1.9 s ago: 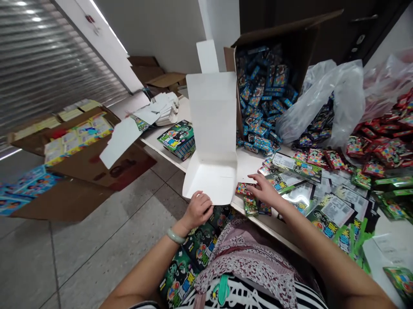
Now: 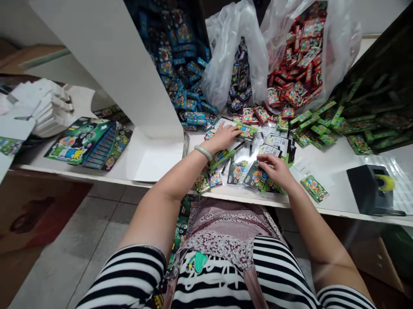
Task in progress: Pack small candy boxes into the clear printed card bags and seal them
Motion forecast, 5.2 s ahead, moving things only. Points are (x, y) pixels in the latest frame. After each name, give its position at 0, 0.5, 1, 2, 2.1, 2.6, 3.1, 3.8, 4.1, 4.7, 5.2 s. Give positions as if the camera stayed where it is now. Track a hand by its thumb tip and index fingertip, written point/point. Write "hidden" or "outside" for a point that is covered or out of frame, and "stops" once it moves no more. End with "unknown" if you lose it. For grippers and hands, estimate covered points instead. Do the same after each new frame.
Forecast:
clear printed card bag: (240, 130) (241, 127) (235, 139) (206, 155) (203, 157) (215, 167) (215, 165) (220, 166) (221, 169) (224, 177) (221, 174)
small green candy box: (202, 182) (202, 182) (202, 182) (250, 169) (259, 166) (265, 163) (266, 162) (268, 163) (267, 163) (254, 175) (236, 168)
left hand: (232, 137)/(242, 131) (236, 143)/(243, 127) (230, 156)/(231, 124) unknown
right hand: (259, 161)/(256, 158) (254, 138)/(256, 130) (256, 145)/(248, 142) (250, 159)/(247, 154) (260, 158)/(257, 150) (261, 174)/(262, 153) (262, 167)/(270, 153) (267, 179)/(266, 154) (270, 174)/(261, 156) (254, 186)/(240, 167) (237, 188)/(235, 165)

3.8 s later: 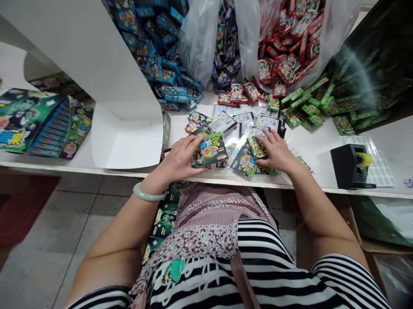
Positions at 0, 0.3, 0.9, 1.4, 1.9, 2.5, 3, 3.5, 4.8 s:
clear printed card bag: (206, 149) (208, 152) (213, 160) (211, 157) (109, 154) (118, 157) (203, 155) (212, 159) (183, 139)
small green candy box: (257, 146) (257, 145) (243, 158) (224, 152) hidden hidden hidden hidden hidden
small red candy box: hidden hidden (174, 153) (174, 153) (171, 154) (182, 134) (250, 146) (245, 158) (194, 127)
left hand: (207, 168)/(205, 135) (207, 171)/(208, 139) (209, 178)/(214, 144) (212, 178)/(208, 142) (141, 181)/(89, 144) (145, 181)/(97, 148) (203, 175)/(198, 139) (211, 176)/(212, 142) (191, 168)/(174, 129)
right hand: (257, 162)/(256, 136) (260, 157)/(251, 138) (244, 169)/(229, 149) (226, 171)/(223, 148) (183, 151)/(181, 149) (195, 132)/(194, 130) (250, 151)/(251, 134) (253, 168)/(238, 147) (215, 141)/(206, 127)

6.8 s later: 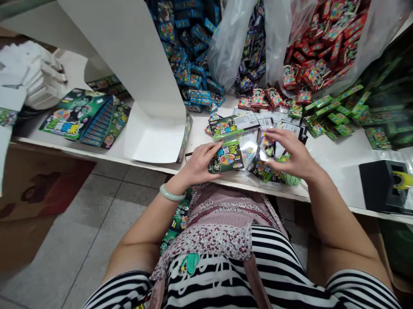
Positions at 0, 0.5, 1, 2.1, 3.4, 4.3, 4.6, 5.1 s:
clear printed card bag: (223, 158) (229, 161) (227, 153) (213, 144) (233, 159) (234, 156) (240, 150) (241, 180)
small purple candy box: (267, 148) (254, 159) (238, 146) hidden hidden hidden hidden hidden
small blue candy box: hidden hidden hidden (248, 108) (262, 158) (260, 154) (256, 143) (245, 158)
left hand: (222, 175)/(222, 143) (227, 178)/(230, 145) (227, 170)/(223, 136) (219, 163)/(206, 130) (229, 175)/(233, 144) (231, 171)/(227, 140) (242, 170)/(230, 136) (235, 171)/(229, 149)
right hand: (264, 159)/(260, 134) (255, 169)/(244, 149) (244, 147)/(236, 137) (249, 116)/(250, 116) (266, 168)/(253, 150) (250, 169)/(248, 146) (249, 157)/(252, 136) (252, 162)/(252, 150)

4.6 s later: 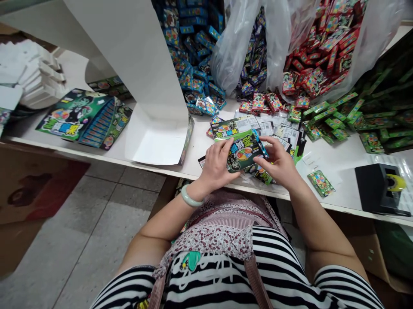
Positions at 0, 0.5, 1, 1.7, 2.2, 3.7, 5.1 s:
clear printed card bag: (243, 152) (243, 182) (242, 187) (241, 186) (243, 187) (244, 184) (166, 133)
small blue candy box: (259, 146) (248, 161) (246, 163) (245, 164) (245, 165) (247, 161) hidden
left hand: (244, 171)/(234, 139) (238, 173)/(233, 151) (235, 162)/(234, 161) (243, 160)/(238, 163) (239, 168)/(240, 164) (245, 159)/(243, 161) (178, 150)/(180, 137)
right hand: (252, 159)/(255, 139) (255, 164)/(255, 153) (257, 163)/(258, 162) (247, 163)/(254, 162) (253, 170)/(250, 166) (242, 159)/(252, 160) (231, 159)/(234, 157)

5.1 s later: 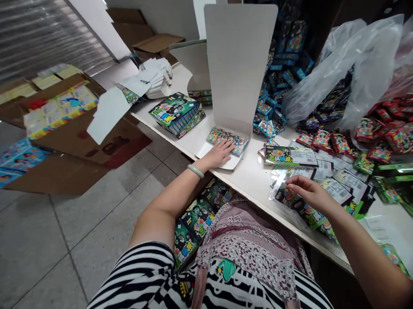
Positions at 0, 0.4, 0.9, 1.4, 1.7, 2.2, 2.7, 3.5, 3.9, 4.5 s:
clear printed card bag: (290, 156) (290, 156) (295, 153) (296, 166) (289, 171) (286, 180) (285, 182) (283, 177) (279, 166) (299, 191)
small green candy box: hidden hidden hidden hidden (382, 185) (339, 196) (332, 193) (322, 201) (326, 198) (347, 189)
left hand: (230, 157)/(235, 147) (234, 151)/(237, 142) (288, 168)/(295, 144) (285, 179)/(294, 155) (280, 184)/(287, 159) (275, 193)/(284, 166) (273, 193)/(286, 166) (275, 199)/(286, 164) (289, 156)/(278, 148) (282, 209)/(290, 191)
right hand: (287, 186)/(286, 185) (307, 171)/(307, 170) (318, 161)/(317, 155) (412, 182)/outside (386, 185)/(388, 189) (345, 199)/(327, 190) (327, 205)/(334, 184) (321, 212)/(318, 191) (327, 211)/(321, 188) (358, 196)/(341, 184)

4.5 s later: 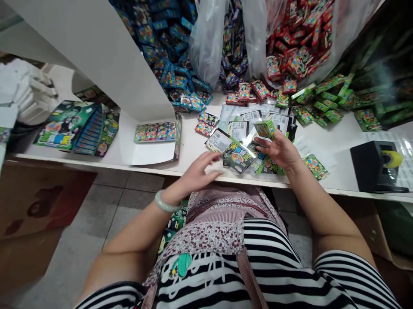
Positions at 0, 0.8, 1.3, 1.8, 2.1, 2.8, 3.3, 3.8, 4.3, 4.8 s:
clear printed card bag: (231, 151) (229, 155) (227, 154) (207, 159) (205, 155) (216, 148) (217, 146) (216, 145) (213, 148) (209, 142)
small green candy box: (265, 130) (255, 158) (248, 150) hidden hidden hidden hidden hidden hidden hidden
small red candy box: (205, 129) (205, 129) (205, 129) (200, 128) (199, 124) (242, 131) (241, 137) (226, 135) hidden hidden
small purple candy box: (208, 118) (208, 118) (208, 118) (208, 118) (208, 118) (208, 118) (208, 118) (208, 118) (208, 116) (235, 94)
left hand: (224, 174)/(227, 155) (225, 170)/(231, 138) (227, 171)/(224, 137) (212, 178)/(199, 139) (211, 177)/(197, 136) (220, 165)/(213, 136) (221, 164)/(213, 134) (222, 164)/(214, 133) (218, 167)/(206, 132) (216, 159)/(203, 129)
right hand: (270, 132)/(262, 128) (254, 171)/(246, 150) (242, 163)/(241, 153) (204, 134)/(207, 128) (205, 131)/(206, 125) (249, 141)/(246, 118) (250, 150)/(236, 128) (232, 153)/(225, 135) (211, 117)/(215, 114) (229, 108)/(234, 82)

